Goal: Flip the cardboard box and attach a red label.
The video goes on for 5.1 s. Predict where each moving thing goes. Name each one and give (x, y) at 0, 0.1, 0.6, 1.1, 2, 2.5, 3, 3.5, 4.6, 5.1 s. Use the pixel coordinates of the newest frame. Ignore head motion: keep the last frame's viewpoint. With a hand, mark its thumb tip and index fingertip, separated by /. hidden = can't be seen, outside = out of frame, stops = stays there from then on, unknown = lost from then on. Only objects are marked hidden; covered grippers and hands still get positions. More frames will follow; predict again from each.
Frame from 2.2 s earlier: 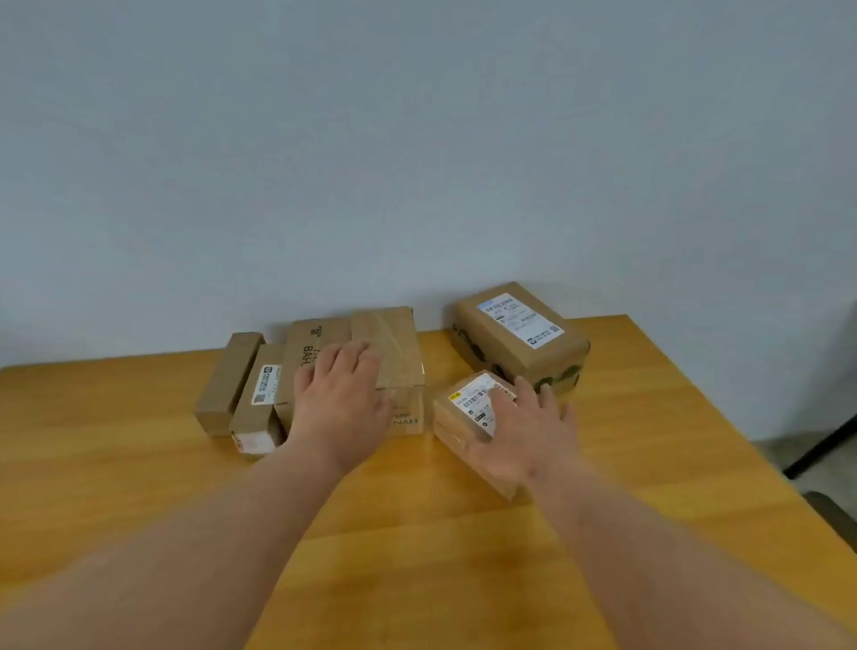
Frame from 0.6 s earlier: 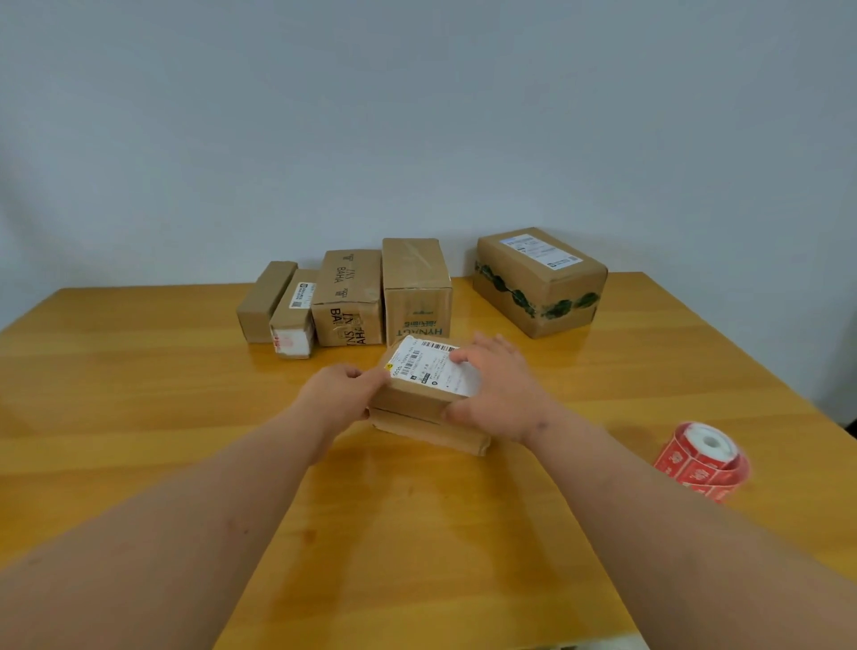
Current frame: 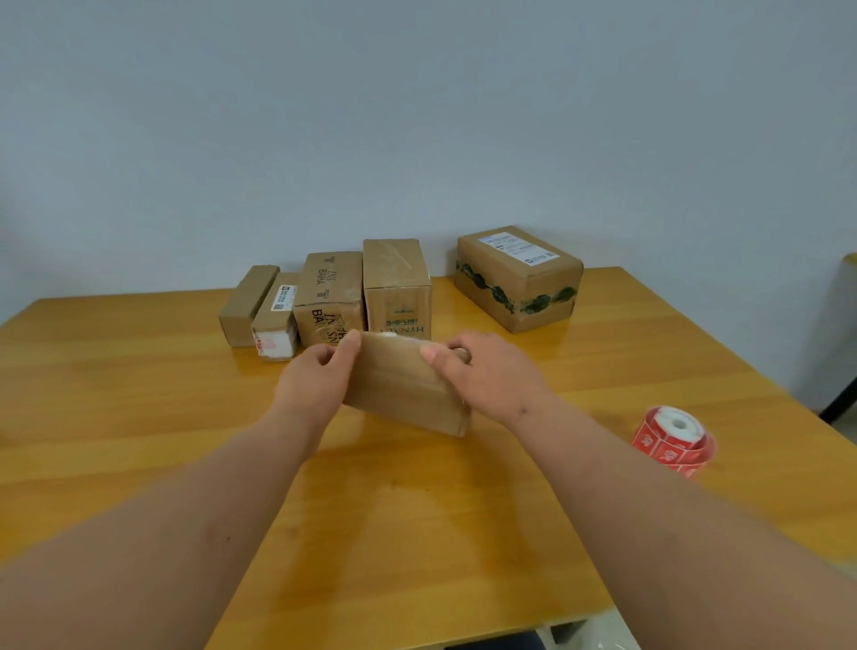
small plain cardboard box with shipping label: (407, 383) (412, 385) (415, 385) (419, 370) (419, 360) stops
roll of red labels: (675, 441) (675, 441) (675, 441) (657, 485) (457, 483) (426, 462) (427, 458) (413, 482) (409, 481) (405, 481)
left hand: (353, 330)/(353, 352) (352, 324)/(358, 349) (373, 339)/(362, 344) (374, 340)/(328, 328) (477, 492)/(449, 458) (429, 465)/(415, 446) (446, 461)/(415, 436) (404, 414)/(404, 414) (415, 427)/(414, 427) (410, 423)/(402, 430)
right hand: (422, 344)/(442, 348) (438, 327)/(460, 367) (490, 326)/(494, 348) (643, 473)/(634, 440) (461, 455)/(456, 463) (433, 408)/(421, 451) (437, 412)/(426, 422) (416, 436)/(407, 443) (405, 438)/(406, 446) (402, 427)/(404, 445)

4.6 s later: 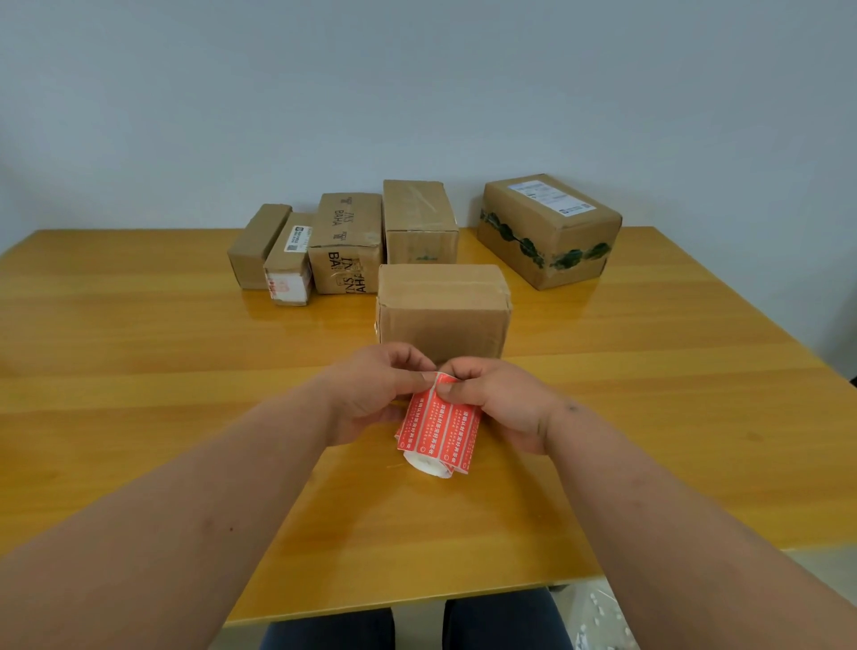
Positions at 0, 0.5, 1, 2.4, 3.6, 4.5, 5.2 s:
left hand: (440, 379)/(438, 379) (434, 374)/(424, 381) (426, 373)/(426, 377) (421, 369)/(423, 376) (434, 365)/(423, 381) (440, 364)/(425, 383) (435, 359)/(422, 378)
right hand: (429, 389)/(430, 398) (425, 377)/(428, 397) (425, 375)/(427, 392) (428, 376)/(435, 383) (423, 383)/(437, 386) (426, 389)/(434, 387) (422, 395)/(431, 378)

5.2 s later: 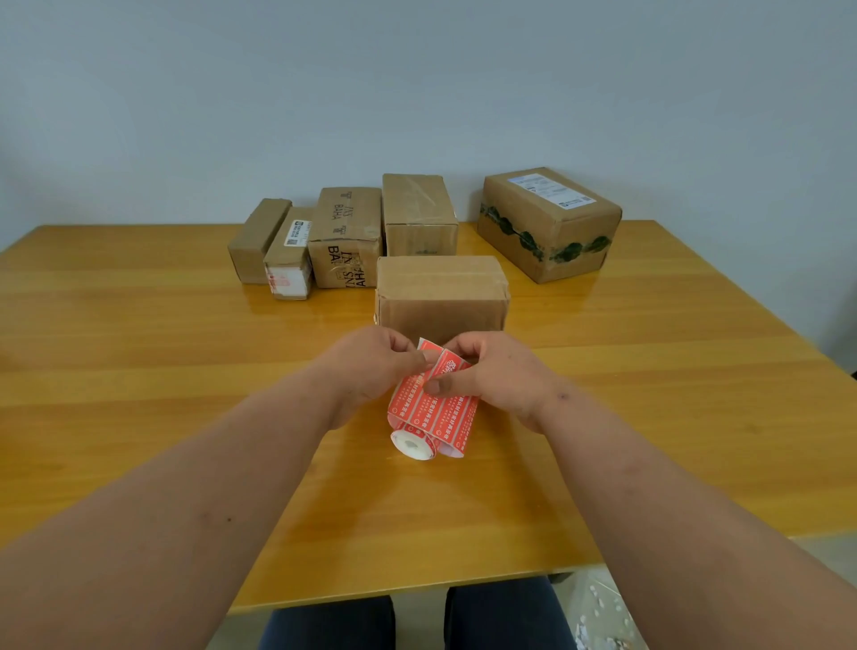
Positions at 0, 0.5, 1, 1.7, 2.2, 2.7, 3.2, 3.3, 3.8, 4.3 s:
single red label sticker: (415, 369) (419, 367) (421, 361) (424, 364) (421, 357) (422, 353) (422, 353) (422, 353) (428, 341) (433, 353)
right hand: (421, 388)/(431, 370) (427, 385)/(433, 375) (426, 389)/(433, 375) (429, 390)/(433, 377) (425, 377)/(429, 368) (425, 380)/(429, 368) (425, 382)/(435, 370) (426, 382)/(435, 364) (408, 371)/(429, 349) (421, 397)/(427, 377)

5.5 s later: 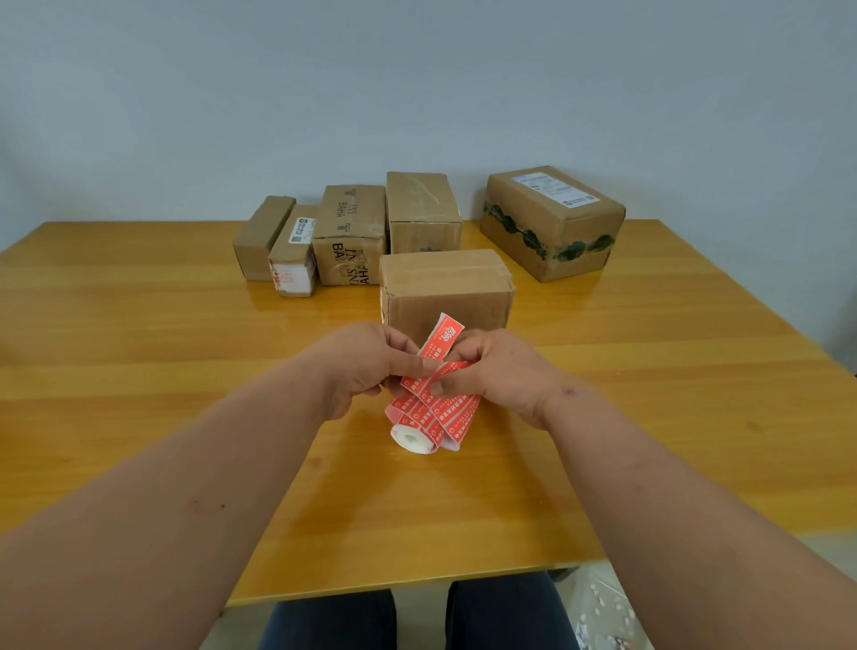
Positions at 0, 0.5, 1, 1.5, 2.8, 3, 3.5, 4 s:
roll of red labels: (430, 414) (430, 414) (429, 414) (430, 414) (426, 409) (430, 408) (513, 398) (581, 340)
single red label sticker: (435, 348) (438, 343) (433, 339) (429, 336) (388, 350) (388, 354) (460, 360) (523, 345)
left hand: (438, 370)/(424, 371) (444, 362)/(430, 367) (443, 356)/(427, 365) (439, 350)/(423, 362) (398, 358)/(395, 370) (396, 363)/(394, 376) (463, 370)/(460, 379) (522, 353)/(518, 368)
right hand: (428, 391)/(428, 381) (423, 390)/(425, 377) (426, 388)/(431, 380) (427, 390)/(431, 383) (396, 440)/(411, 338) (405, 428)/(415, 347) (498, 404)/(511, 343) (554, 335)/(591, 286)

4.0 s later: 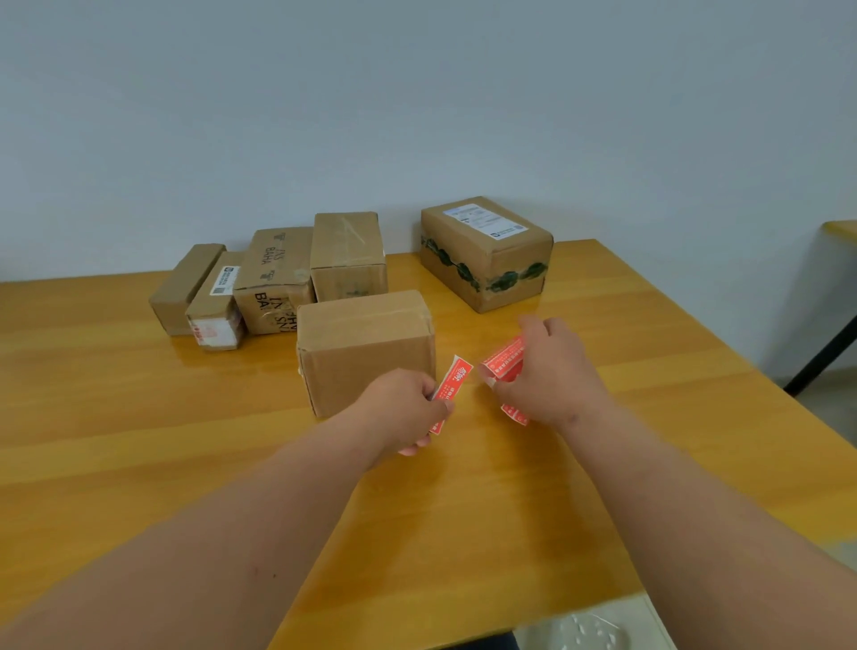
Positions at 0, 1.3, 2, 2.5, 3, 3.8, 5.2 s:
roll of red labels: (510, 377) (508, 358) stops
single red label sticker: (449, 389) (398, 394) (370, 389) (368, 377) (353, 413) (372, 433) (359, 437)
left hand: (448, 398)/(444, 413) (407, 407)/(405, 418) (351, 404)/(352, 396) (339, 414)/(346, 375) (342, 373)/(351, 388) (347, 417)/(353, 419) (357, 409)/(357, 411)
right hand: (483, 373)/(518, 319) (410, 356)/(414, 352) (394, 380)/(386, 360) (393, 374)/(390, 353) (369, 394)/(370, 365) (357, 411)/(364, 396) (366, 397)/(364, 406)

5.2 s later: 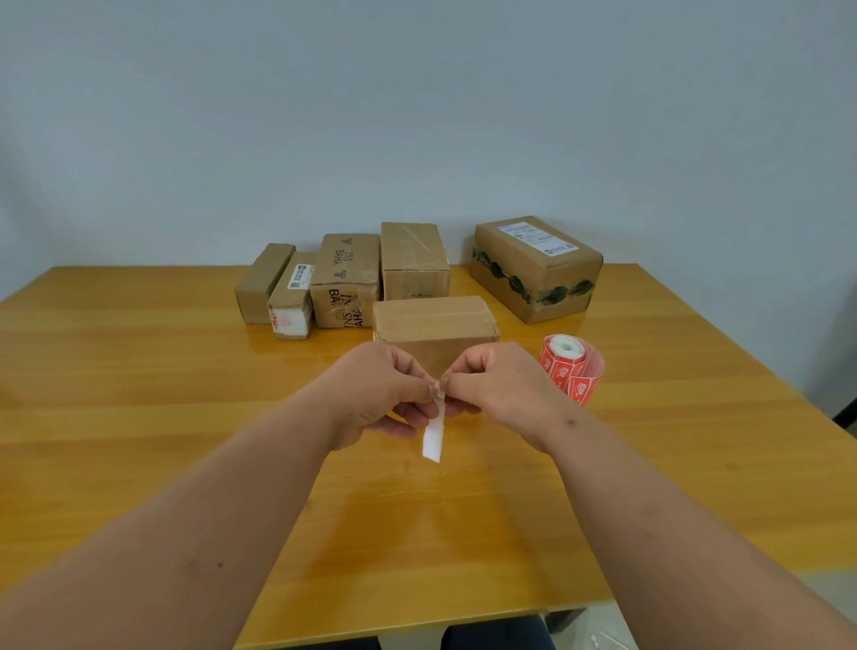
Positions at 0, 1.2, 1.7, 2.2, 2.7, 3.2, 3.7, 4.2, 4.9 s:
small plain cardboard box with shipping label: (435, 338) (435, 338) (435, 338) (431, 340) (414, 340) (410, 341) (416, 355) (415, 347) (415, 347)
single red label sticker: (435, 420) (465, 374) (447, 335) (485, 268) (504, 281) (491, 287) (469, 274) (428, 269) (416, 301)
white label backing paper: (433, 432) (350, 442) (382, 445) stops
left hand: (434, 394)/(433, 397) (340, 424)/(346, 429) (379, 411)/(377, 410) (370, 314)/(365, 317) (370, 365)/(356, 308) (374, 339)/(347, 290) (378, 318)/(353, 290) (430, 255)/(421, 282) (398, 304)/(398, 304)
right hand: (443, 384)/(441, 392) (492, 361)/(481, 364) (479, 325)/(465, 332) (508, 283)/(501, 280) (513, 302)/(502, 300) (507, 302)/(501, 297) (494, 276)/(488, 284) (430, 279)/(431, 289) (450, 279)/(450, 294)

